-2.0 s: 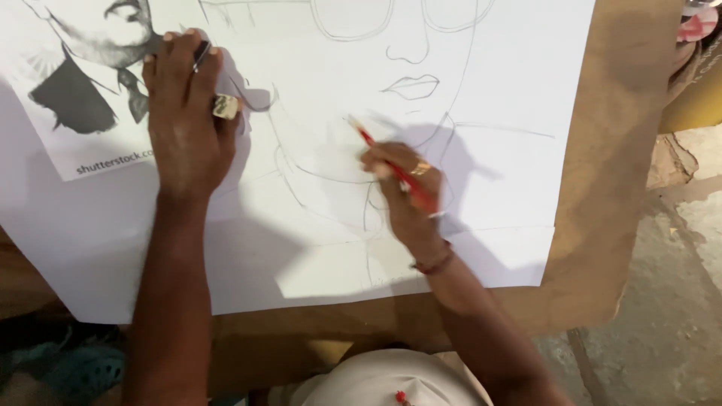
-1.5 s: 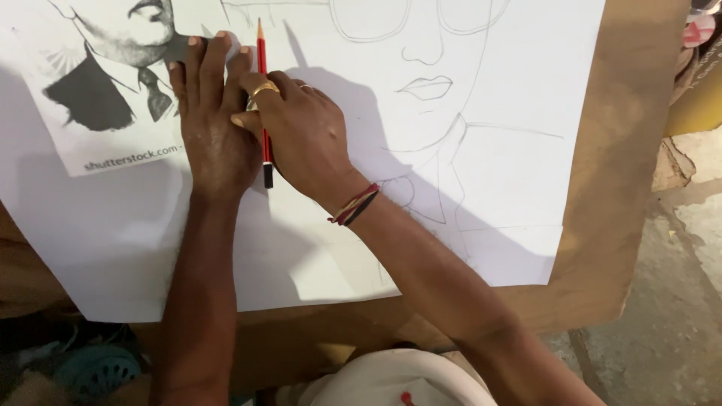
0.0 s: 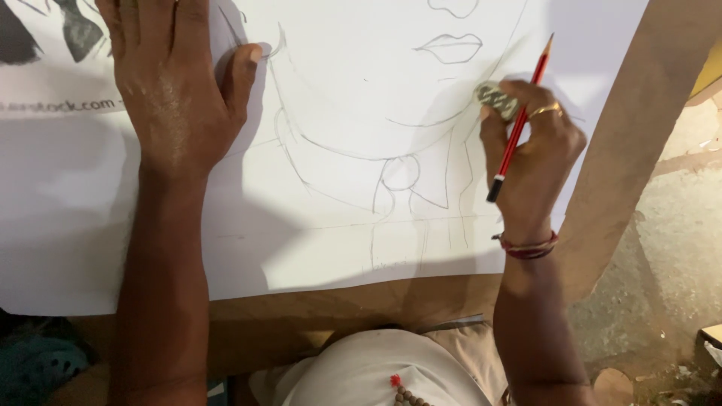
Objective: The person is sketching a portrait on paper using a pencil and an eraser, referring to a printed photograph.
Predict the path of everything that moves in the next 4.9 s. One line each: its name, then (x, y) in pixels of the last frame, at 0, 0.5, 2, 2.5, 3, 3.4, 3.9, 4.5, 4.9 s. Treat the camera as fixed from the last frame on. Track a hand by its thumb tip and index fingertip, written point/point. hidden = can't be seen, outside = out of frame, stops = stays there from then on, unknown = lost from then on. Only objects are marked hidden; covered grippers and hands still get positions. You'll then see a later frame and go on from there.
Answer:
red pencil with black end: (520, 118) (430, 159) (570, 114) (571, 82) (569, 90) (561, 102) (549, 122) (540, 136) (545, 130)
small white eraser in patterned sleeve: (495, 100) (396, 139) (217, 64) (213, 68) (213, 69) (211, 69) (210, 67) stops
left hand: (257, 50)/outside (266, 42)/outside (236, 50)/outside (234, 52)/outside (242, 48)/outside (237, 47)/outside (236, 49)/outside (233, 42)/outside (227, 42)/outside
right hand: (494, 109)/(505, 93) (391, 149)/(405, 125) (545, 90)/(540, 83) (540, 56)/(546, 53) (534, 63)/(541, 58) (526, 78)/(532, 73) (514, 100)/(519, 95) (505, 112)/(509, 111) (511, 107)/(515, 103)

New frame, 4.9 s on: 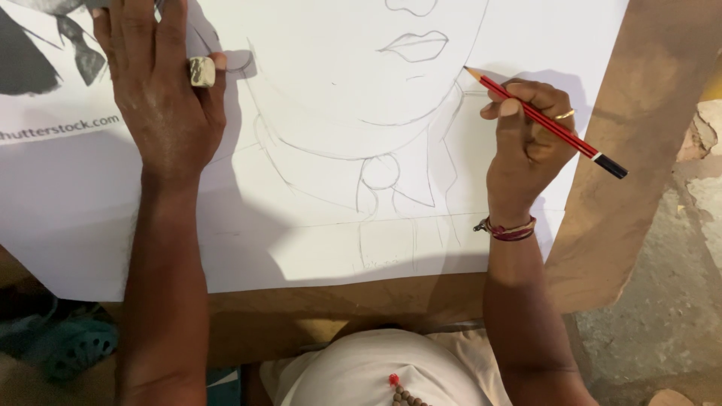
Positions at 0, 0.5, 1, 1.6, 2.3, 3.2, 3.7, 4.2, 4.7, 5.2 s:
red pencil with black end: (546, 122) (541, 131) (538, 128) (531, 141) (527, 146) (539, 126) (539, 128) (497, 155) (532, 130) (580, 265)
right hand: (508, 99)/(514, 94) (499, 108)/(505, 104) (503, 106)/(507, 100) (490, 119)/(495, 114) (485, 122)/(490, 118) (504, 103)/(509, 95) (501, 105)/(506, 100) (457, 139)/(460, 130) (495, 110)/(501, 105) (568, 246)/(579, 225)

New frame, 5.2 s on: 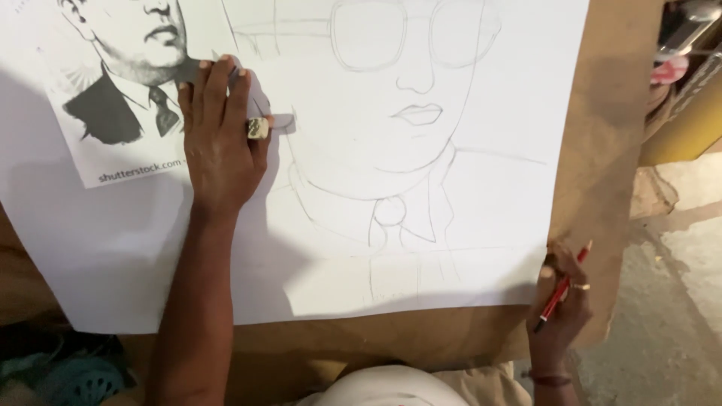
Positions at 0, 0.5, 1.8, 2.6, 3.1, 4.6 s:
red pencil with black end: (563, 286) (561, 288) (555, 279) (309, 189) (315, 182) (382, 193)
small white eraser in patterned sleeve: (257, 129) (256, 123) (277, 176) (279, 177) (279, 172) (282, 171)
left hand: (269, 114)/(243, 73) (270, 115)/(247, 79) (289, 170)/(269, 133) (286, 168)/(277, 132) (289, 168)/(275, 128) (293, 167)/(278, 134)
right hand: (551, 270)/(558, 252) (535, 271)/(550, 262) (537, 267)/(549, 265) (286, 194)/(291, 161) (296, 182)/(293, 158) (364, 181)/(363, 161)

